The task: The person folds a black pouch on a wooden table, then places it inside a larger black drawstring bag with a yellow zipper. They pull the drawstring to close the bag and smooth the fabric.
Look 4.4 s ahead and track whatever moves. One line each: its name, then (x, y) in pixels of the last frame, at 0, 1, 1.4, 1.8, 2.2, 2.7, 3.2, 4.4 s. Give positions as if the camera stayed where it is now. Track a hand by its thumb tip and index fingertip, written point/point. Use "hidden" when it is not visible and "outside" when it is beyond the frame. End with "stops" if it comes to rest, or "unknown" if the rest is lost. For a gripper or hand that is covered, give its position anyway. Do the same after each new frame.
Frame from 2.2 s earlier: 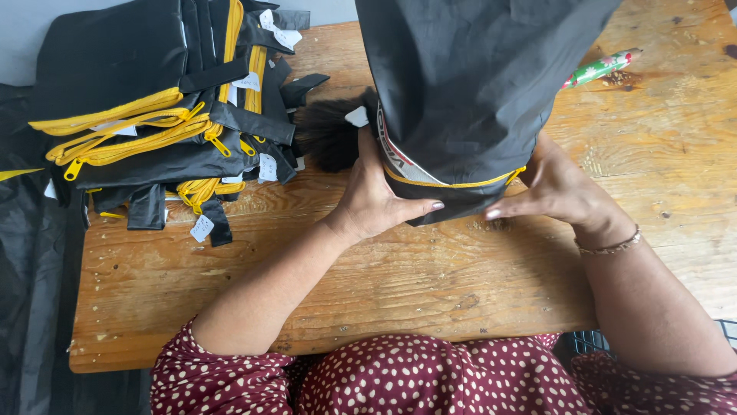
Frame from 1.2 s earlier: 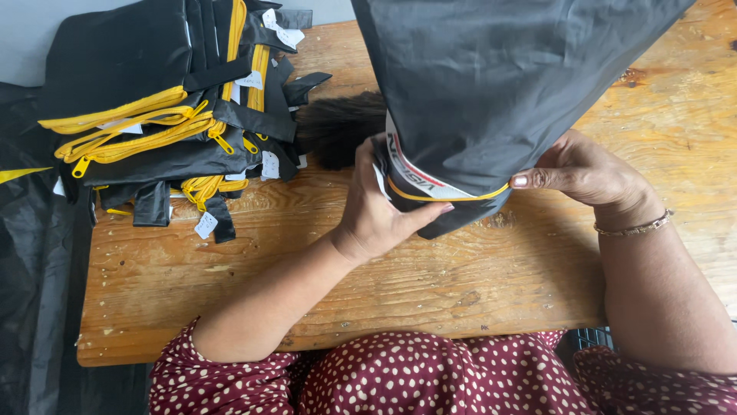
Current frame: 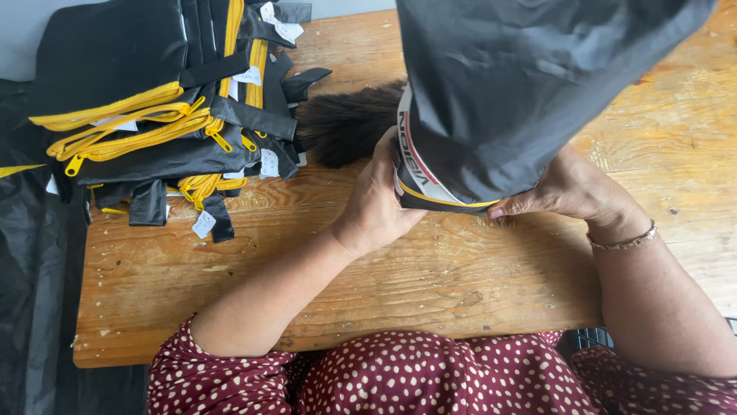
black pouch with yellow zipper: (507, 98) (492, 146) (483, 161) (478, 157) (450, 204) (442, 194) (443, 196) (449, 192)
left hand: (443, 199)/(407, 128) (461, 231)/(413, 121) (456, 229)/(415, 148) (456, 230)/(405, 144) (451, 238)/(400, 163) (444, 280)/(443, 178) (439, 246)/(444, 211) (454, 240)/(477, 203)
right hand: (495, 218)/(486, 150) (524, 238)/(515, 127) (497, 226)/(486, 162) (496, 231)/(480, 146) (498, 261)/(496, 203) (477, 276)/(459, 204) (487, 256)/(452, 230) (471, 281)/(461, 270)

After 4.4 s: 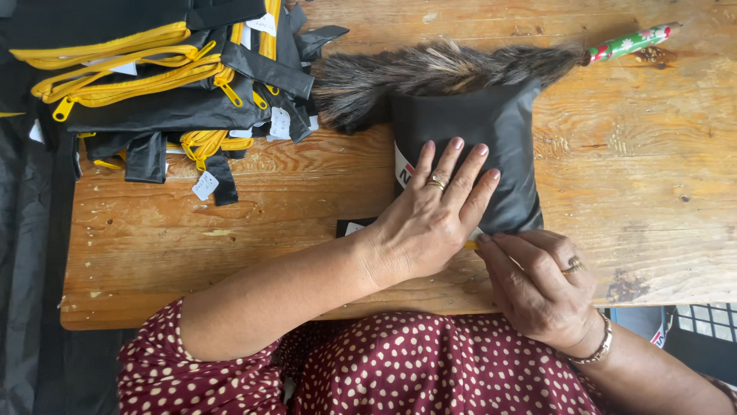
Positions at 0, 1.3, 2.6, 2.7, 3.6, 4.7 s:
black pouch with yellow zipper: (470, 161) (477, 173) (456, 161) (455, 160) (453, 160) (468, 159)
left hand: (469, 213)/(496, 175) (465, 234)/(464, 251) (444, 248)/(439, 256) (447, 252)/(442, 250) (499, 208)/(517, 190) (471, 209)/(475, 224)
right hand: (488, 253)/(480, 241) (493, 262)/(497, 234) (476, 234)/(448, 171) (477, 268)/(472, 177) (512, 242)/(535, 250) (490, 247)/(483, 206)

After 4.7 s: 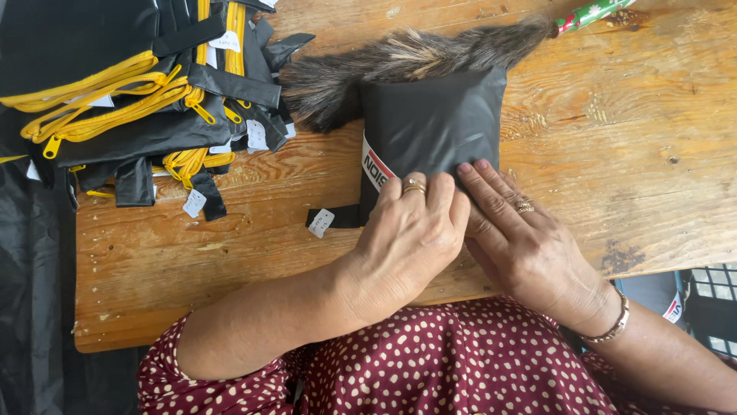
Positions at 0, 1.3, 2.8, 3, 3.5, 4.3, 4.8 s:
black pouch with yellow zipper: (432, 148) (423, 141) (428, 157) (430, 159) (474, 176) (487, 124) (491, 110)
folded black fabric bundle: hidden hidden hidden hidden hidden (464, 94) (512, 73)
left hand: (440, 196)/(446, 211) (439, 223)/(446, 209) (470, 253)/(459, 254) (469, 250)/(458, 253) (482, 242)/(484, 165) (479, 165)/(441, 75) (473, 154)/(458, 65)
right hand: (465, 231)/(452, 192) (463, 234)/(446, 190) (490, 211)/(475, 175) (484, 210)/(483, 162) (567, 154)/(515, 138) (468, 160)/(470, 92) (458, 140)/(435, 103)

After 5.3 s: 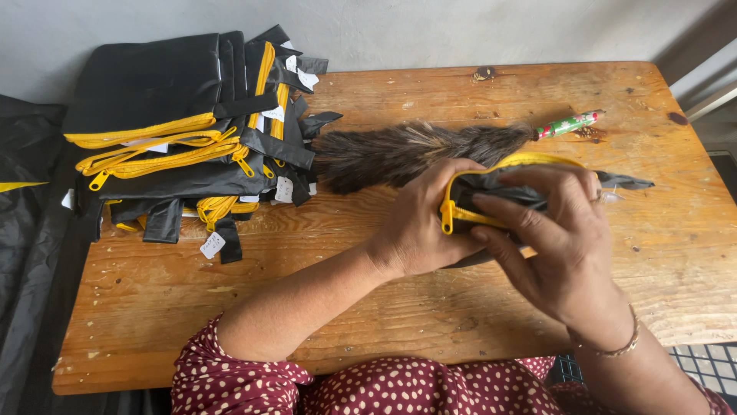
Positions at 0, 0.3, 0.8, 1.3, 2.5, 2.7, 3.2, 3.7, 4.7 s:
black pouch with yellow zipper: (507, 205) (513, 206) (499, 201) (500, 203) (513, 188) (503, 187) (515, 184) (510, 187) (515, 191)
folded black fabric bundle: (495, 190) (519, 185) (500, 185) (490, 189) (534, 176) (524, 164) (528, 156) (506, 165) (529, 165)
left hand: (492, 233)/(483, 175) (487, 238)/(484, 175) (481, 219)/(477, 175) (485, 222)/(478, 174) (459, 219)/(467, 155) (451, 223)/(440, 172) (466, 203)/(441, 215) (475, 201)/(446, 214) (487, 230)/(486, 169)
right hand: (477, 225)/(477, 196) (469, 222)/(462, 213) (475, 209)/(482, 196) (484, 209)/(495, 213) (446, 205)/(438, 184) (449, 201)/(453, 196) (469, 194)/(477, 207) (485, 170)/(499, 184) (484, 200)/(488, 203)

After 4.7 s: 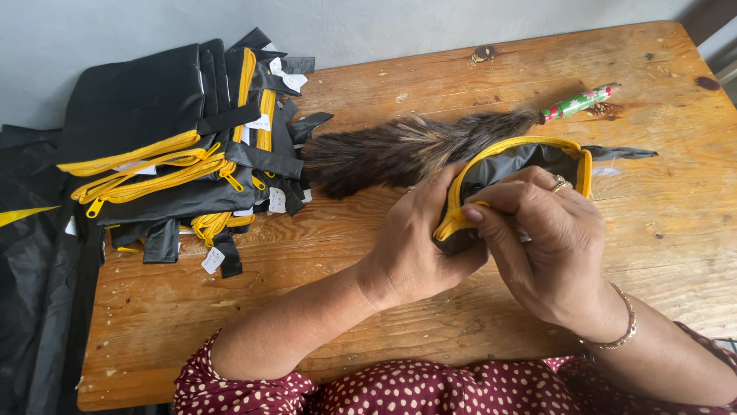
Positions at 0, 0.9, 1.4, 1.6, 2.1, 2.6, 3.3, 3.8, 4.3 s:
black pouch with yellow zipper: (507, 194) (521, 196) (517, 195) (518, 195) (518, 196) (524, 201) (516, 193) (514, 189) (520, 197)
folded black fabric bundle: (521, 165) (535, 176) (531, 160) (532, 161) (531, 167) (537, 182) (529, 159) (528, 164) (537, 166)
left hand: (480, 235)/(475, 171) (479, 231)/(480, 175) (482, 219)/(480, 175) (480, 217)/(478, 174) (490, 229)/(473, 173) (473, 235)/(471, 183) (484, 227)/(484, 189) (478, 221)/(475, 184) (489, 255)/(482, 185)
right hand: (471, 208)/(476, 211) (470, 221)/(472, 218) (494, 181)/(507, 191) (480, 194)/(499, 200) (480, 209)/(486, 212) (461, 226)/(462, 218) (504, 181)/(515, 198) (489, 202)/(495, 201) (485, 195)/(491, 196)

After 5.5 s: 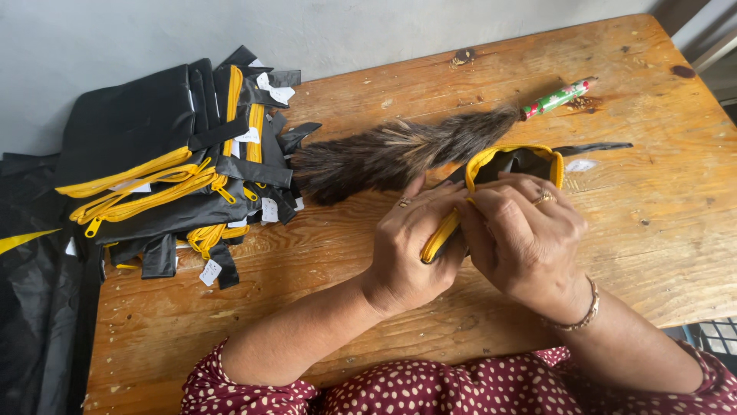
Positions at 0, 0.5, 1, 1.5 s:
left hand: (469, 223)/(469, 199) (466, 227)/(471, 197) (455, 222)/(466, 196) (457, 244)/(442, 149)
right hand: (466, 202)/(475, 208) (481, 184)/(491, 197) (482, 185)/(492, 195) (471, 186)/(476, 184)

